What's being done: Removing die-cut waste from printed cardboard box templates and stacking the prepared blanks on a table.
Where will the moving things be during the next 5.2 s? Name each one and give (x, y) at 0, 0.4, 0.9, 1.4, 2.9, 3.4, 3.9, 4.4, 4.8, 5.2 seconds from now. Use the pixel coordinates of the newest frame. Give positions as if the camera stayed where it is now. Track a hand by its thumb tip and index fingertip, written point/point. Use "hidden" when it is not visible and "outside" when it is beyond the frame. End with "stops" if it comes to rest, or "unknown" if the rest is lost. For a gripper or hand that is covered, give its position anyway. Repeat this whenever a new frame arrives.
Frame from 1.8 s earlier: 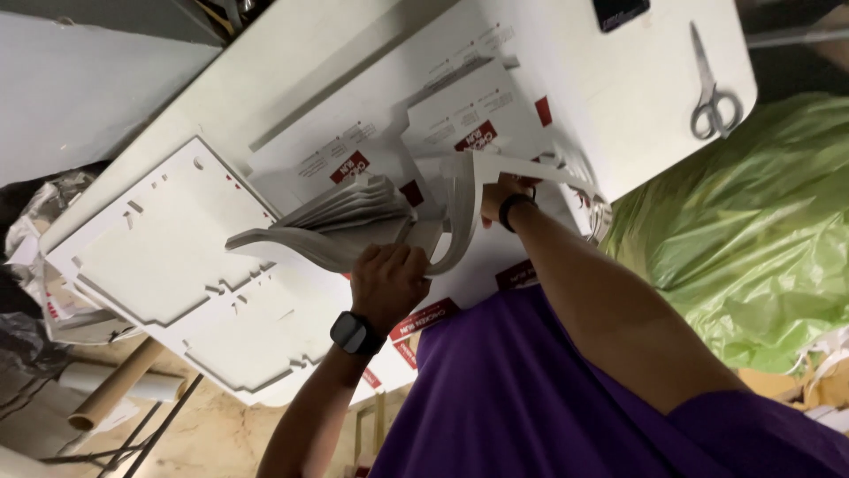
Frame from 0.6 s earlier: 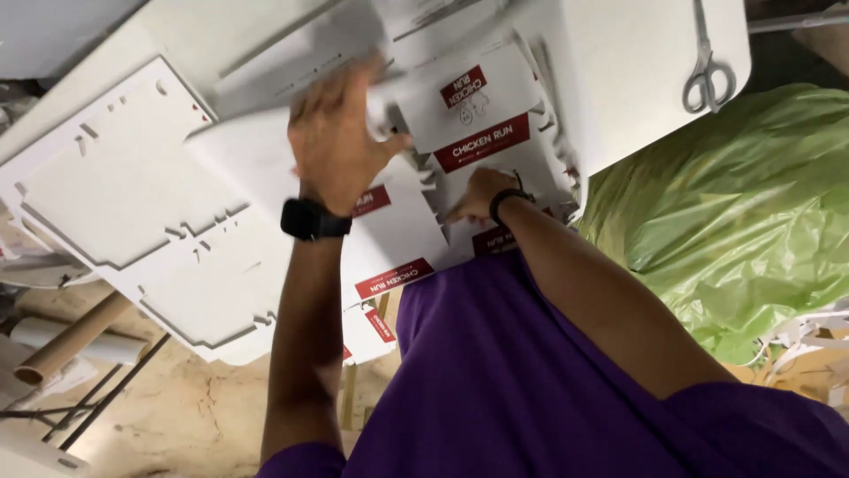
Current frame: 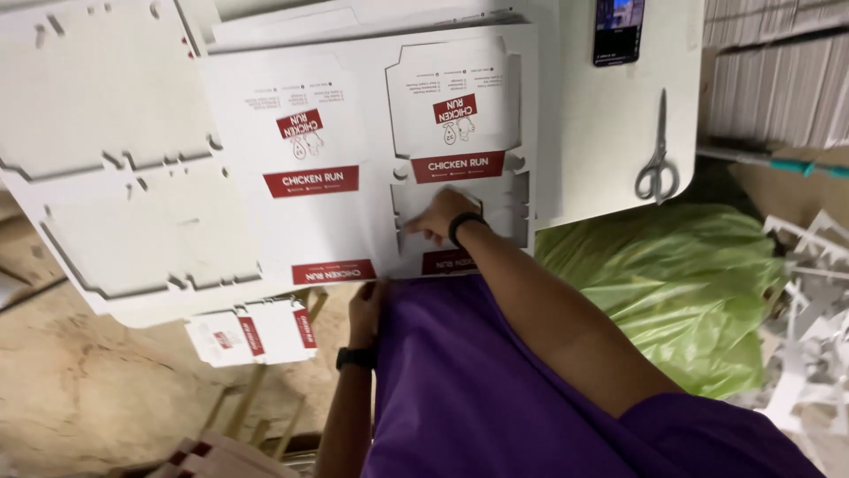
stack of printed die-cut cardboard sheets: (371, 162) (371, 174) (367, 193) (377, 176) (381, 172) (381, 175) (380, 170) (377, 168) (379, 168) (415, 180)
left hand: (387, 278)/(379, 278) (379, 268)/(378, 268) (385, 273)/(389, 279) (426, 258)/(413, 260) (414, 263)/(415, 272) (401, 261)/(418, 288) (393, 267)/(399, 270) (399, 263)/(412, 297) (510, 261)/(509, 253) (539, 285)/(571, 248)
right hand: (401, 230)/(425, 238) (414, 260)/(444, 273) (407, 263)/(423, 252) (410, 254)/(440, 258) (410, 284)/(436, 280) (409, 275)/(436, 277) (421, 279)/(439, 278) (548, 216)/(558, 221) (532, 252)/(548, 239) (537, 278)/(563, 248)

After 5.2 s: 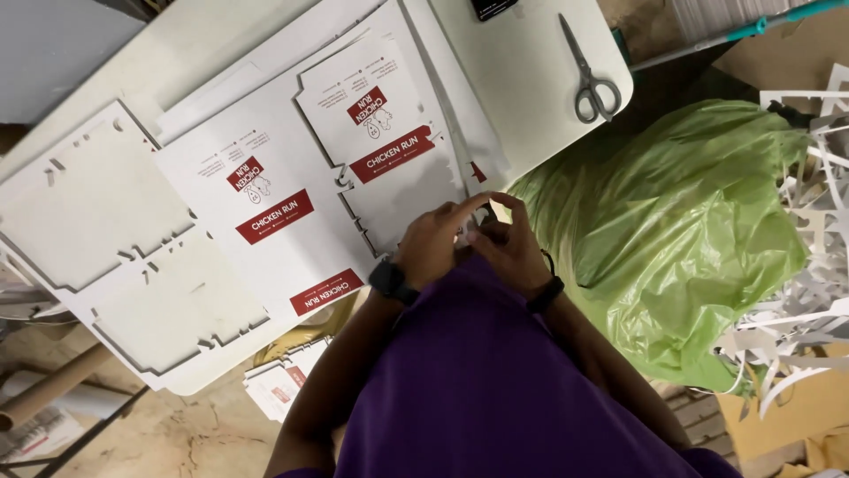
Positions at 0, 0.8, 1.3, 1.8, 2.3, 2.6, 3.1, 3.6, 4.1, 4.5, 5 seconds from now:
bunch of Chicken Run box blanks: (393, 154) (393, 154) (393, 154) (393, 154) (393, 154) (393, 154) (393, 154) (393, 154) (393, 154) (394, 155) (435, 130)
left hand: (476, 241)/(487, 196) (426, 265)/(423, 227) (397, 268)/(388, 234) (439, 247)/(440, 218) (412, 257)/(416, 224) (414, 257)/(420, 225) (384, 240)/(386, 224) (414, 263)/(432, 228) (397, 247)/(423, 228) (412, 237)/(420, 234) (378, 227)/(384, 230)
right hand: (470, 234)/(491, 201) (421, 260)/(416, 236) (448, 239)/(453, 218) (451, 241)/(450, 220) (487, 217)/(496, 215) (458, 236)/(476, 224) (421, 247)/(425, 235) (421, 256)/(425, 249) (479, 222)/(508, 214) (449, 221)/(457, 221) (537, 171)/(540, 168)

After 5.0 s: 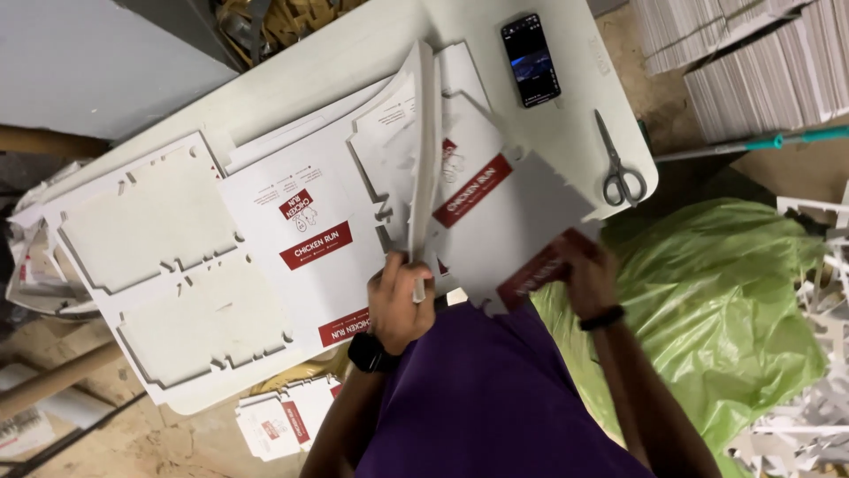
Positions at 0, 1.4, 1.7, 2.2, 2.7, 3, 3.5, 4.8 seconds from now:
stack of printed die-cut cardboard sheets: (365, 223) (384, 195) (384, 195) (384, 195) (384, 195) (384, 195) (384, 195) (383, 203)
bunch of Chicken Run box blanks: (475, 193) (314, 393) outside (282, 454) (289, 420) stops
left hand: (421, 275)/(426, 279) (325, 459)/(325, 463) outside (289, 472)/(292, 477) (306, 444)/(301, 462) (305, 469)/(303, 473) (255, 357)/(241, 355) (198, 145)/(194, 148)
right hand: (566, 242)/(569, 239) (479, 349)/(460, 338) (431, 394)/(427, 375) unknown

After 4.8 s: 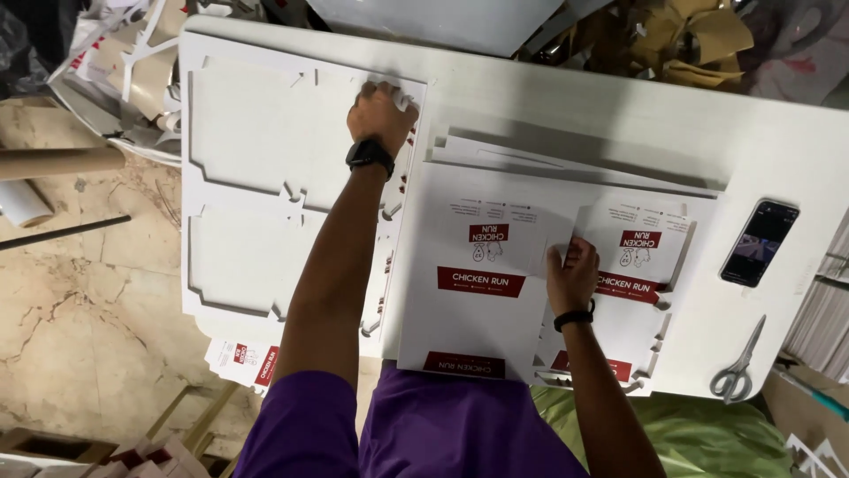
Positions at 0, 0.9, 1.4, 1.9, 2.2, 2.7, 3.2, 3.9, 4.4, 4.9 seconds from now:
left hand: (409, 103)/(396, 98) (409, 107)/(392, 103) (400, 106)/(390, 102) (399, 146)/(386, 140) (405, 176)/(402, 178) (461, 223)/(458, 200) (512, 244)/(505, 192) (535, 310)/(536, 225) (529, 304)/(518, 231) (527, 294)/(523, 228)
right hand: (554, 248)/(569, 240) (543, 254)/(571, 243) (542, 252)/(570, 246) (540, 251)/(570, 247) (541, 250)/(570, 246) (557, 236)/(572, 239) (542, 268)/(554, 271) (593, 244)/(542, 256) (589, 251)/(552, 293) (572, 261)/(536, 271)

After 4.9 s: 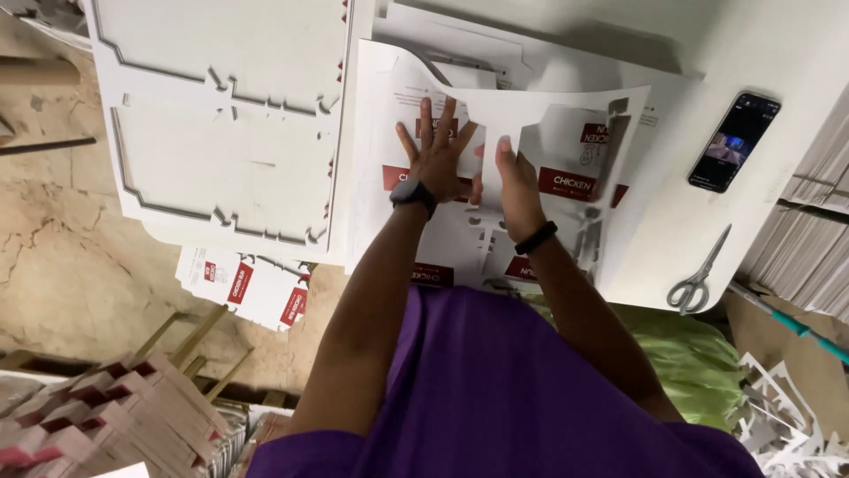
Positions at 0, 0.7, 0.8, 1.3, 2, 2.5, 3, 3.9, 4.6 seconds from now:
stack of printed die-cut cardboard sheets: (488, 183) (480, 197) (487, 193) (489, 194) (464, 183) (476, 188) (476, 168) (476, 167) (492, 183)
left hand: (476, 192)/(473, 119) (384, 98)/(374, 86) (383, 102)/(361, 89) (370, 105)/(355, 106) (390, 136)/(361, 144) (353, 114)/(373, 139) (339, 102)/(357, 146) (339, 173)/(346, 212) (363, 228)/(341, 218)
right hand: (508, 136)/(476, 157) (521, 137)/(502, 150) (518, 139)/(551, 134) (363, 138)/(378, 157) (383, 129)/(386, 154) (359, 185)/(379, 209) (360, 180)/(382, 198) (381, 184)/(392, 192) (380, 194)/(384, 208)

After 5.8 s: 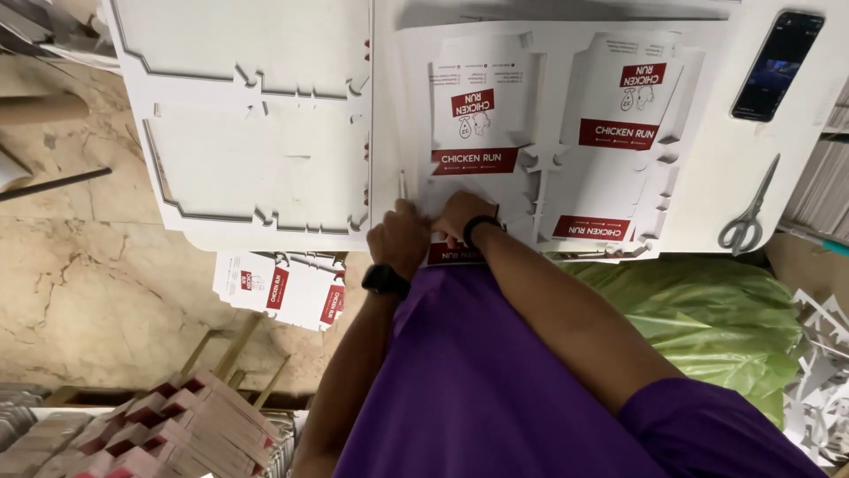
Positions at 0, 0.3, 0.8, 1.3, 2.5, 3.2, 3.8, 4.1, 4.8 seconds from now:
left hand: (428, 219)/(407, 216) (420, 216)/(397, 226) (419, 229)/(403, 221) (420, 220)/(407, 223) (412, 248)/(377, 262) (461, 246)/(456, 252) (464, 265)/(464, 267) (460, 250)/(458, 263) (492, 251)/(490, 259)
right hand: (434, 234)/(439, 241) (420, 232)/(441, 241) (427, 243)/(449, 253) (421, 249)/(445, 257) (421, 259)/(441, 260) (473, 256)/(446, 194) (472, 246)/(441, 190) (487, 248)/(447, 194) (505, 248)/(452, 196)

